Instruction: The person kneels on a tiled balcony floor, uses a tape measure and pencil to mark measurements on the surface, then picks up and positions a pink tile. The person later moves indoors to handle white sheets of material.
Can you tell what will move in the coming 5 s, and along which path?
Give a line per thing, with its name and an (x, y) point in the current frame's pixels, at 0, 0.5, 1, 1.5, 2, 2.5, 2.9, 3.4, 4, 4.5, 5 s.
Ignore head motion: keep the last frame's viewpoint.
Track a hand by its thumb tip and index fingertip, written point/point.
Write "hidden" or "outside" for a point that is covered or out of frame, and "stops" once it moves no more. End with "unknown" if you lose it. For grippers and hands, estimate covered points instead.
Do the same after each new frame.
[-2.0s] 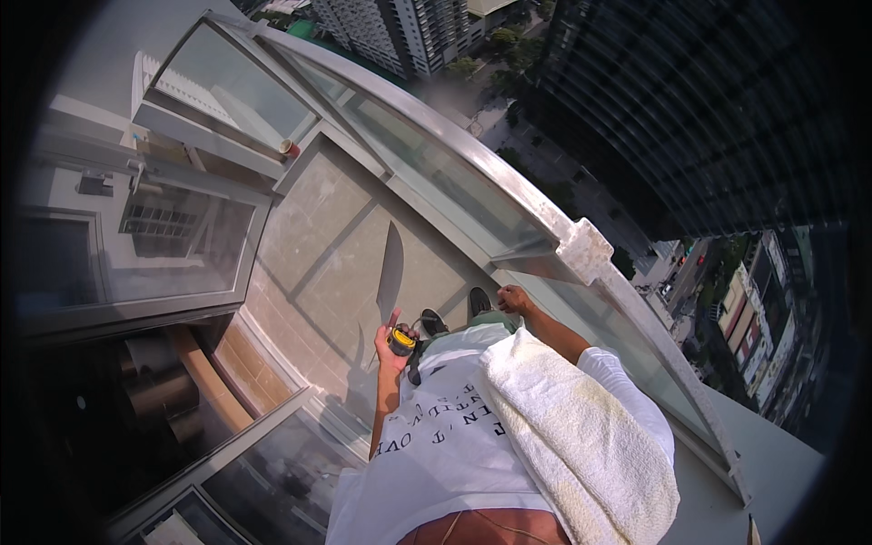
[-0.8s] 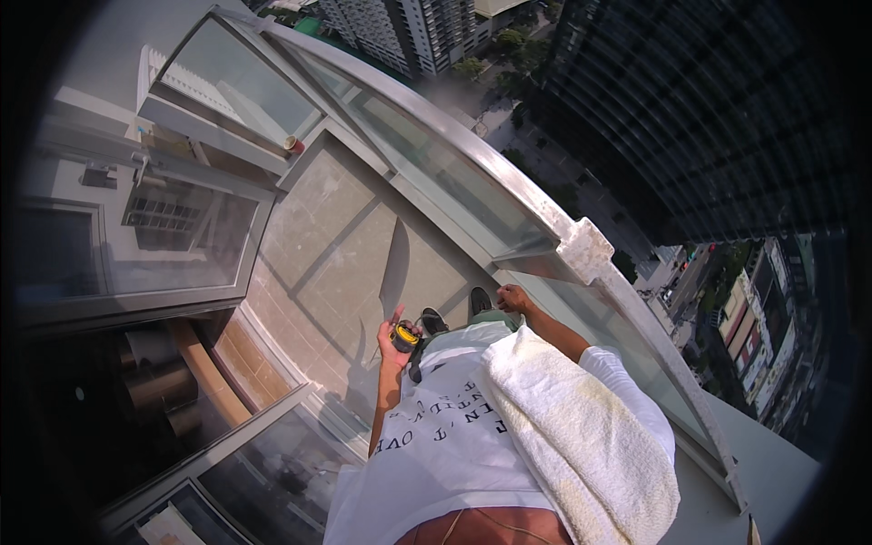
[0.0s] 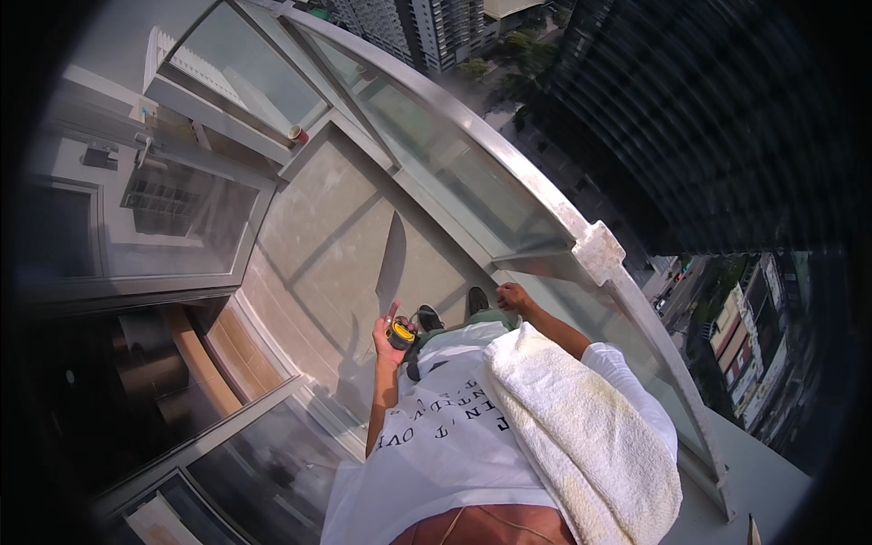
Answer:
white laminate sheet: (391, 264) (321, 297) (241, 319) (206, 318) (171, 345) (157, 370) (143, 387) (145, 415) (144, 433) (131, 453) (132, 448)
yellow and black tape measure: (401, 334) (360, 341) (290, 359) (234, 349) (190, 370) (181, 395) (178, 409) (175, 436) (168, 454) (180, 473) (175, 469)
left hand: (384, 317)/(400, 303) (342, 320)/(358, 330) (275, 345)/(285, 349) (221, 338)/(230, 339) (180, 365)/(186, 362) (174, 402)/(176, 387) (172, 412)/(177, 407) (169, 432)/(171, 432) (162, 449)/(165, 450) (175, 479)/(177, 475) (171, 472)/(173, 468)
right hand: (495, 288)/(494, 291) (385, 236)/(375, 247) (275, 261)/(274, 254) (214, 267)/(187, 254) (166, 307)/(164, 308) (147, 347)/(146, 347) (132, 368)/(132, 367) (122, 399)/(121, 398) (123, 413)/(122, 411) (118, 434)/(118, 430) (114, 429)/(115, 425)

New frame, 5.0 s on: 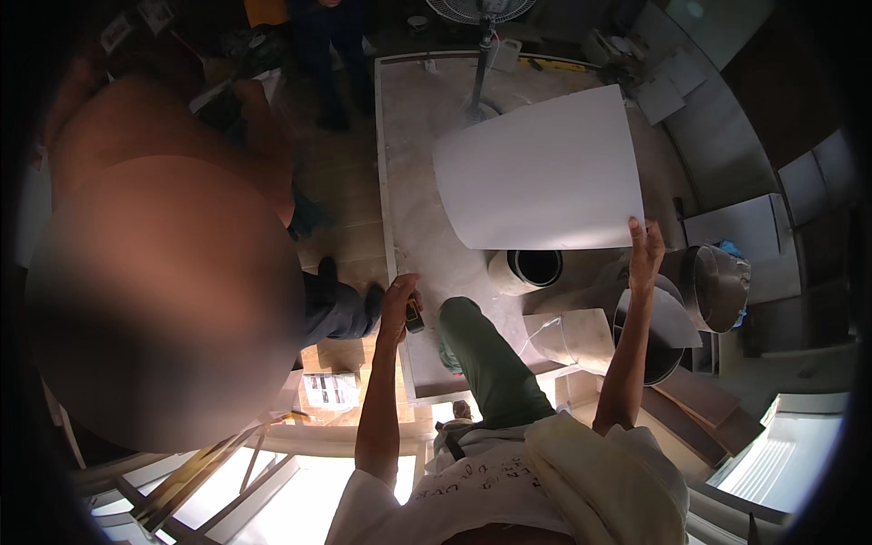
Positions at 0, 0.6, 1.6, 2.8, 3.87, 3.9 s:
white laminate sheet: (545, 174) (639, 147) (640, 83) (781, 146) (835, 253) (835, 254)
yellow and black tape measure: (413, 316) (512, 196) (622, 64) (765, 85) (781, 173) (781, 174)
left hand: (412, 281)/(419, 280) (520, 190)/(526, 206) (639, 97)/(620, 113) (756, 117)/(756, 127) (781, 190)/(777, 191) (781, 191)/(776, 191)
right hand: (635, 213)/(633, 215) (719, 166)/(709, 169) (674, 224)/(670, 234) (806, 168)/(807, 182) (839, 251)/(839, 262) (838, 252)/(839, 263)

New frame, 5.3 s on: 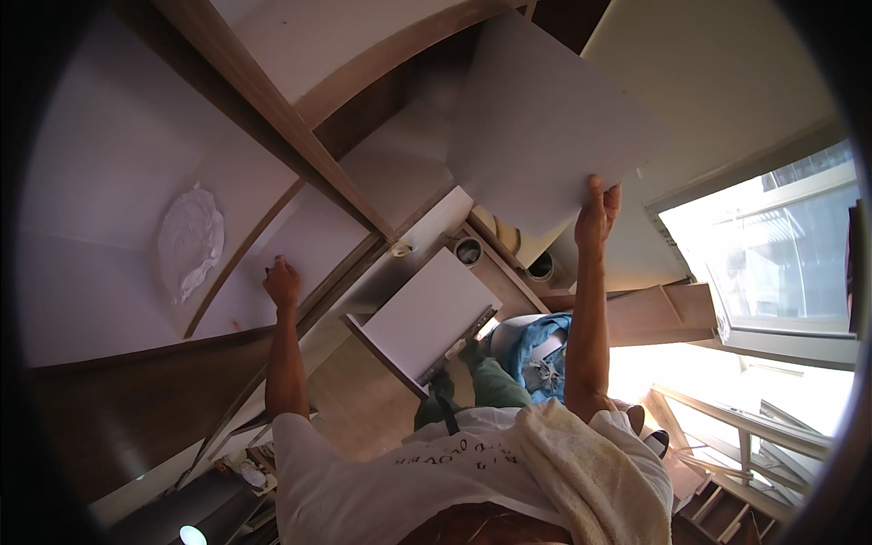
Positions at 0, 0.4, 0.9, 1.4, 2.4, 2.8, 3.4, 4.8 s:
white laminate sheet: (545, 123) (545, 116) (562, 154) (676, 325) outside outside outside (680, 540)
yellow and black tape measure: (270, 277) (274, 272) (272, 263) (319, 316) hidden hidden hidden hidden
left hand: (286, 265)/(282, 259) (291, 265)/(289, 259) (288, 262)/(279, 254) (405, 297)/(414, 290) outside outside outside (702, 531)/(707, 517)
right hand: (596, 179)/(602, 162) (591, 175)/(597, 160) (610, 189)/(612, 174) (670, 383)/(676, 370) outside outside outside outside

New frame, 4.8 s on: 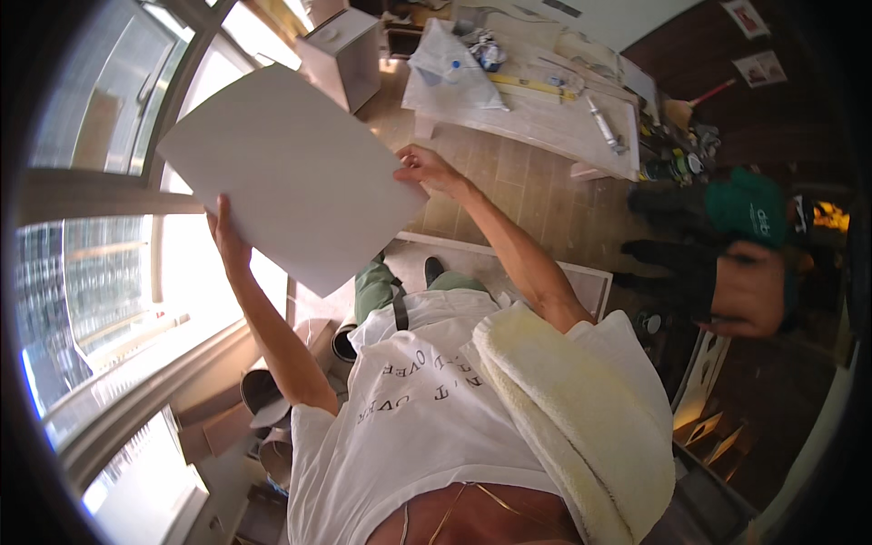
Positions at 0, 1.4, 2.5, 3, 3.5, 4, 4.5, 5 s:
white laminate sheet: (293, 177) (448, 75) (464, 74) (583, 65) (660, 91) (704, 116) (714, 111) (705, 94)
left hand: (224, 189)/(216, 183) (429, 73)/(431, 71) (447, 73)/(450, 70) (568, 73)/(568, 69) (648, 86)/(649, 83) (699, 111)/(698, 110) (711, 106)/(710, 104) (702, 92)/(700, 90)
right hand: (397, 176)/(396, 162) (498, 236)/(503, 226) (494, 257)/(499, 254) (522, 257)/(522, 255) (576, 240)/(574, 240) (593, 257)/(590, 259) (673, 211)/(672, 211) (668, 162)/(666, 161)

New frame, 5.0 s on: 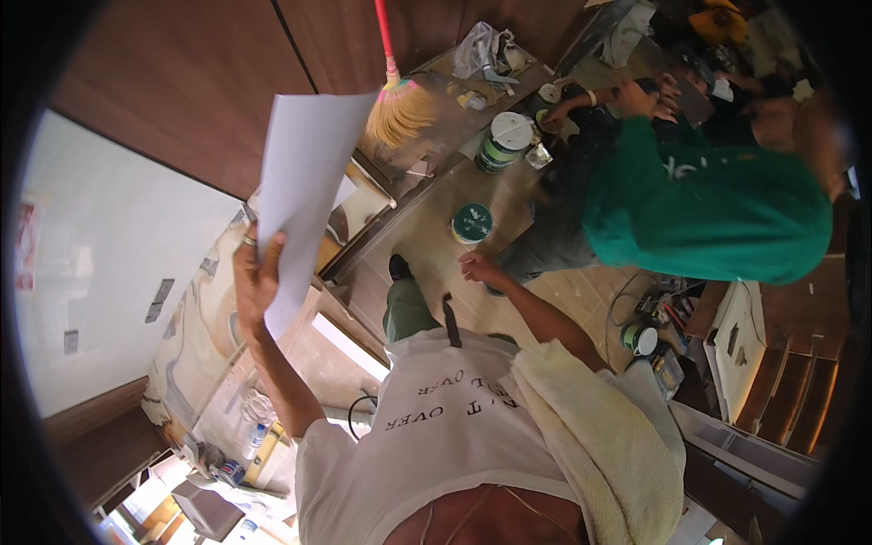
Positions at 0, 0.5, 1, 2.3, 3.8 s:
white laminate sheet: (302, 198) (344, 132) (372, 131) (399, 84) (414, 235)
long flat metal file: hidden hidden (503, 98) (534, 70) (500, 247)
left hand: (283, 232)/(282, 222) (320, 147)/(321, 150) (350, 126)/(348, 129) (374, 81)/(373, 82) (379, 255)/(367, 226)
right hand: (465, 269)/(462, 265) (484, 168)/(485, 168) (505, 109)/(511, 107) (552, 84)/(555, 91) (518, 282)/(518, 274)

